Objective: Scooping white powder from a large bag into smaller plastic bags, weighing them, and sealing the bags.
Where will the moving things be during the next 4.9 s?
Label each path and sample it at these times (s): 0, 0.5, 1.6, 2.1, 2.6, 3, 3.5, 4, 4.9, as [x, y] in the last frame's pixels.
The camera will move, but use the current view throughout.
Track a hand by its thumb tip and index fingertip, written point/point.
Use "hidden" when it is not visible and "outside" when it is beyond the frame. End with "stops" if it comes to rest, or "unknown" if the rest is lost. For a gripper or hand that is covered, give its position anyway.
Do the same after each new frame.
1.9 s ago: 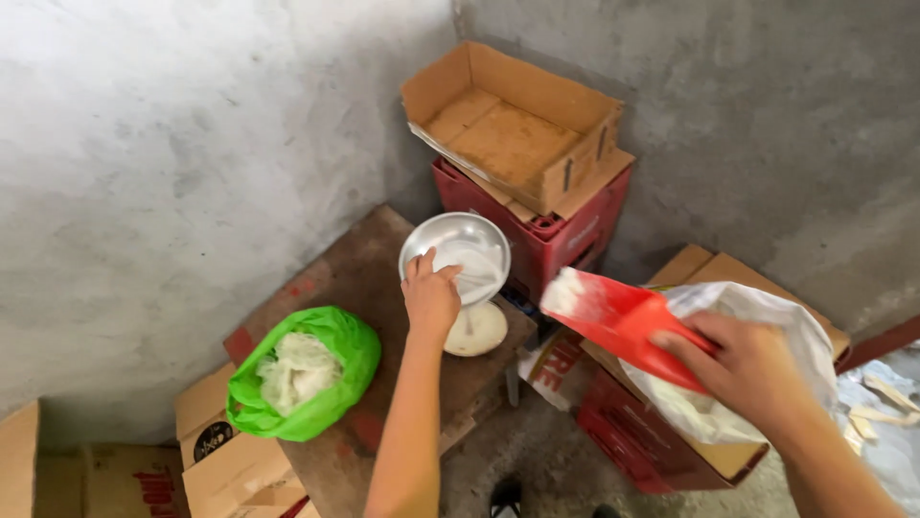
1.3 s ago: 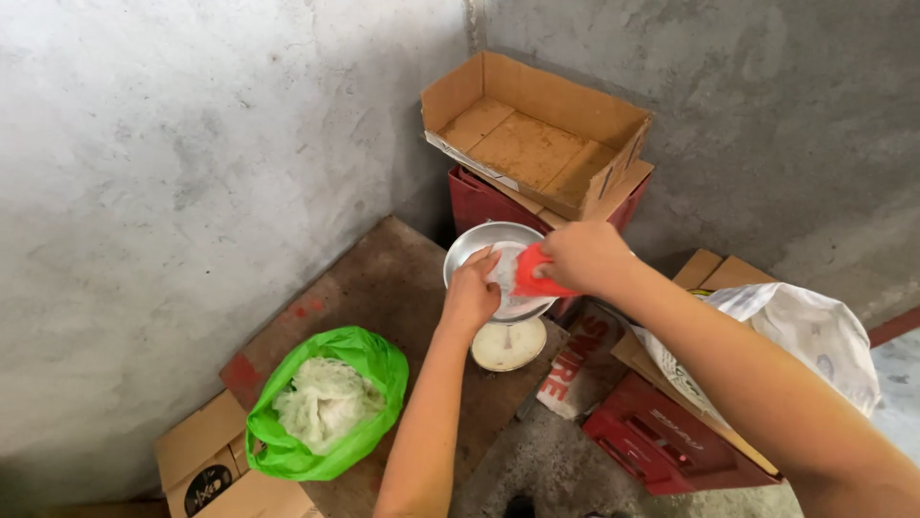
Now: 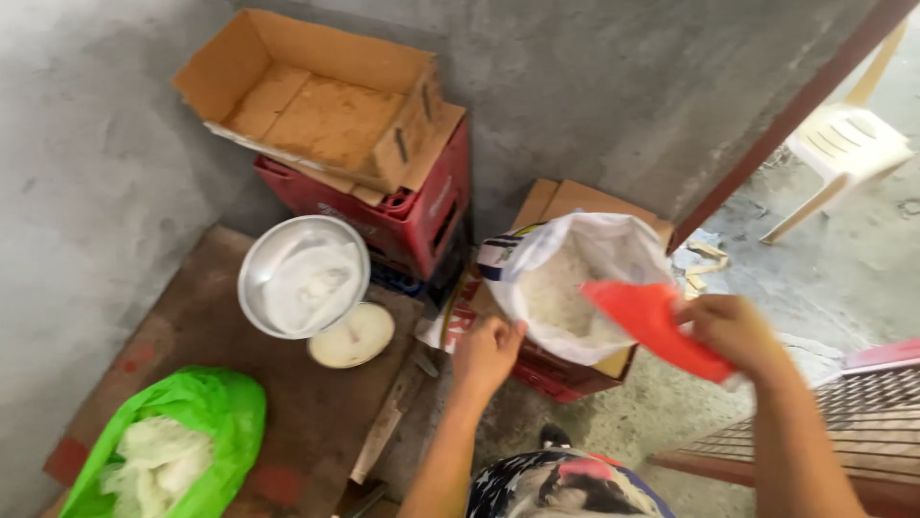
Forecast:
red plastic scoop: [654, 324] [627, 319] [604, 308] [603, 316] [581, 297] [577, 291] [585, 292] [603, 286] [329, 284]
left hand: [523, 325]/[506, 333] [538, 326]/[531, 347] [545, 336]/[540, 355] [544, 335]/[539, 354] [545, 330]/[530, 349] [553, 326]/[539, 342] [552, 324]/[538, 341] [486, 292]/[476, 302] [288, 289]/[306, 270]
right hand: [689, 316]/[679, 320] [631, 303]/[645, 303] [616, 299]/[621, 297] [605, 312]/[621, 299] [587, 308]/[604, 302] [581, 306]/[595, 296] [603, 306]/[618, 307] [635, 300]/[640, 289] [349, 294]/[360, 277]

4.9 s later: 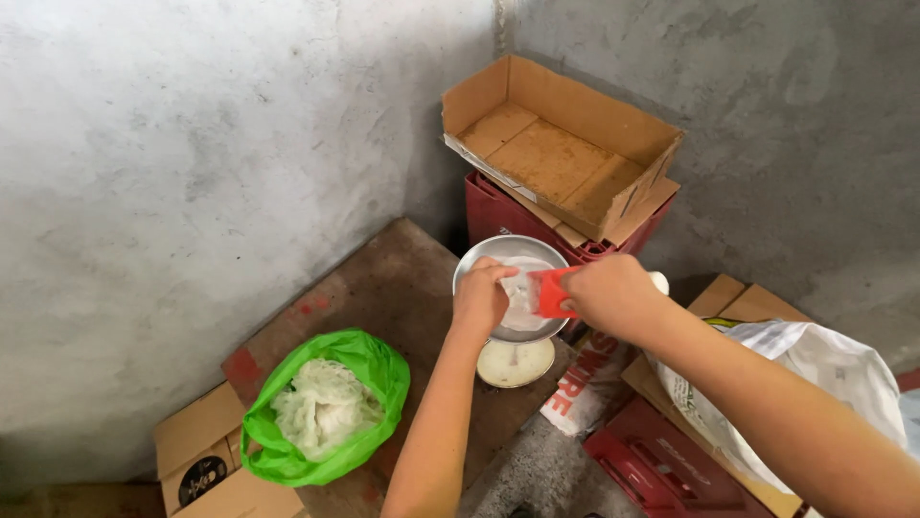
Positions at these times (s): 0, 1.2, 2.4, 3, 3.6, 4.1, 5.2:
red plastic scoop: [552, 292] [773, 362] [777, 407] [766, 396] [776, 403] [864, 435] [566, 292]
left hand: [496, 284]/[517, 273] [674, 333]/[675, 310] [740, 388]/[755, 348] [738, 386]/[754, 349] [739, 386]/[756, 349] [760, 399]/[755, 363] [515, 302]/[520, 270]
right hand: [568, 308]/[583, 296] [817, 387]/[826, 388] [781, 420]/[802, 424] [774, 408]/[794, 418] [790, 418]/[809, 428] [917, 462]/[917, 464] [573, 304]/[590, 288]

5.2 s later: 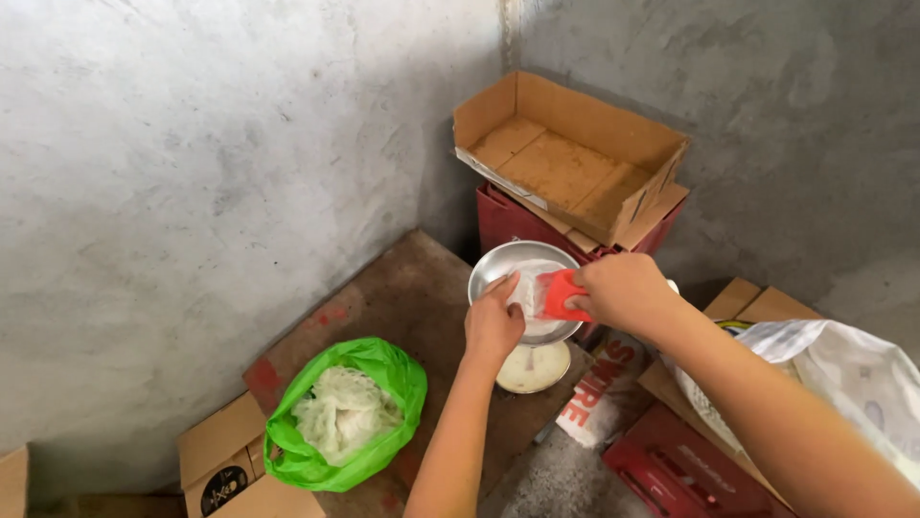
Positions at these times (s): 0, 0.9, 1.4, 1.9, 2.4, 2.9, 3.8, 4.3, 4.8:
red plastic scoop: [561, 294] [707, 341] [902, 437] [726, 382] [777, 429] [760, 421] [803, 414] [780, 366] [805, 412]
left hand: [513, 306]/[517, 275] [602, 329]/[595, 298] [755, 383]/[739, 350] [743, 375]/[737, 367] stops
right hand: [568, 305]/[585, 289] [734, 360]/[753, 356] outside [740, 395]/[747, 399] [787, 429]/[793, 423] [785, 396]/[771, 404] [809, 426]/[834, 433] [783, 377]/[804, 383] [812, 409]/[836, 420]

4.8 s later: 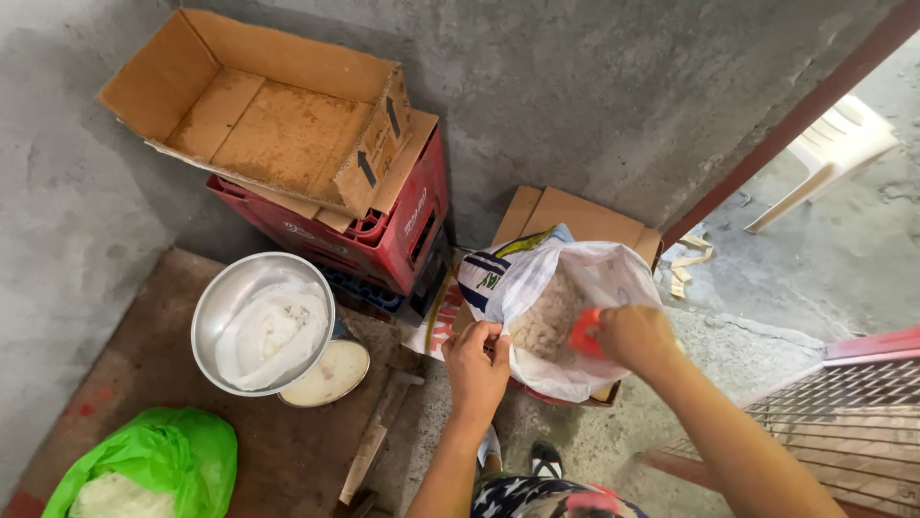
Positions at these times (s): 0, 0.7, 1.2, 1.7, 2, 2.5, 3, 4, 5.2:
red plastic scoop: [586, 331] [564, 325] [567, 330] [605, 356] [593, 369] [377, 364] [289, 348] [273, 333] [579, 342]
small clear plastic bag: [273, 334] [273, 334] [273, 334] [273, 334] [273, 334] [283, 334] [318, 308] [285, 317] [268, 334]
left hand: [507, 338]/[500, 334] [505, 340]/[499, 337] [509, 339]/[500, 338] [507, 355]/[498, 339] [491, 378]/[482, 360] [252, 383]/[241, 364] [272, 343]/[282, 327] [229, 337]/[217, 310] [508, 370]/[491, 331]
right hand: [590, 328]/[611, 329] [570, 330]/[588, 334] [574, 335]/[593, 338] [636, 371]/[643, 368] [630, 385]/[635, 369] [403, 371]/[425, 348] [300, 355]/[326, 333] [286, 352]/[325, 331] [581, 345]/[597, 335]

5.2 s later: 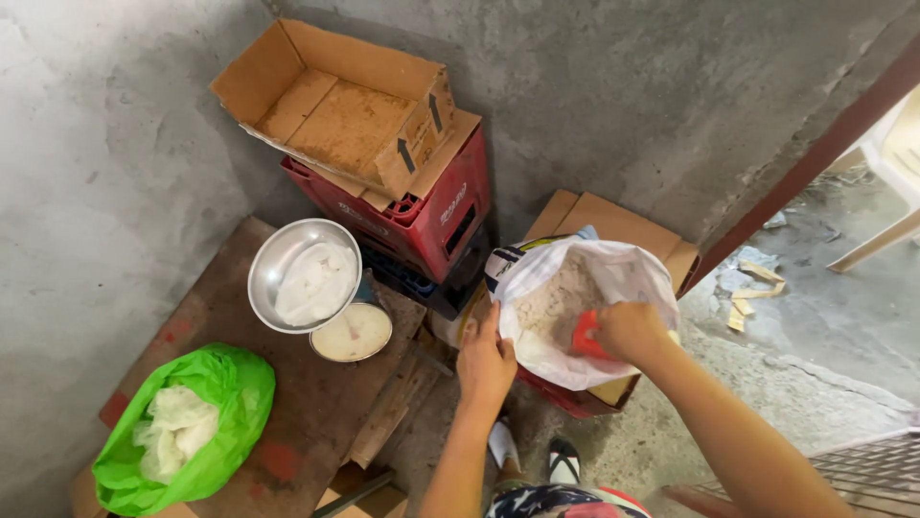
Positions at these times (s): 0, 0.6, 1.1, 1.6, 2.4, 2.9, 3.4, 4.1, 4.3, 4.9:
red plastic scoop: [588, 334] [573, 330] [587, 328] [570, 310] [561, 327] [562, 327] [562, 316] [579, 324] [512, 318] [307, 275]
left hand: [508, 341]/[495, 301] [501, 338]/[495, 303] [495, 338]/[491, 302] [493, 337]/[489, 301] [496, 339]/[491, 303] [498, 340]/[492, 305] [497, 339]/[491, 305] [481, 329]/[468, 295] [415, 338]/[399, 304] [279, 296]/[276, 269]
right hand: [589, 336]/[607, 329] [577, 320]/[590, 319] [591, 326]/[613, 329] [573, 318]/[595, 318] [562, 333]/[585, 334] [568, 332]/[586, 335] [569, 324]/[585, 325] [615, 336]/[625, 328] [546, 329]/[559, 319] [315, 280]/[342, 263]

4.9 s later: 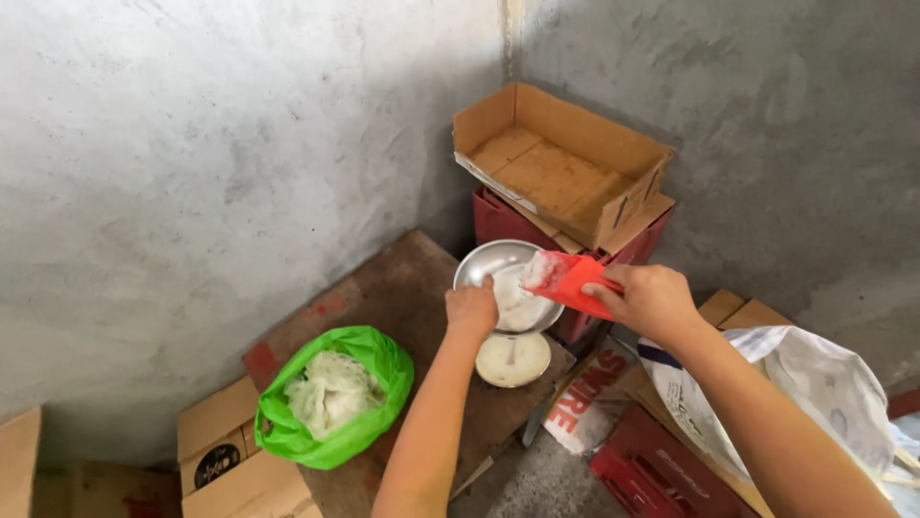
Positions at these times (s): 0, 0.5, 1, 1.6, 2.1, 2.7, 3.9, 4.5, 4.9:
red plastic scoop: [574, 282] [550, 275] [531, 272] [531, 282] [635, 297] [872, 429] [734, 403] [754, 409] [709, 400]
left hand: [483, 298]/[483, 275] [494, 306]/[508, 291] [503, 289]/[508, 259] [498, 293]/[499, 260] [526, 302]/[522, 262] [730, 405]/[716, 364] [706, 386]/[698, 346] [697, 385]/[695, 344] [697, 383]/[697, 343]
right hand: [588, 288]/[606, 281] [562, 285]/[587, 277] [538, 281]/[556, 270] [547, 272]/[551, 273] [655, 306]/[678, 301] [913, 440]/outside [745, 414]/[760, 418] [751, 418]/[774, 422] [728, 412]/[740, 412]

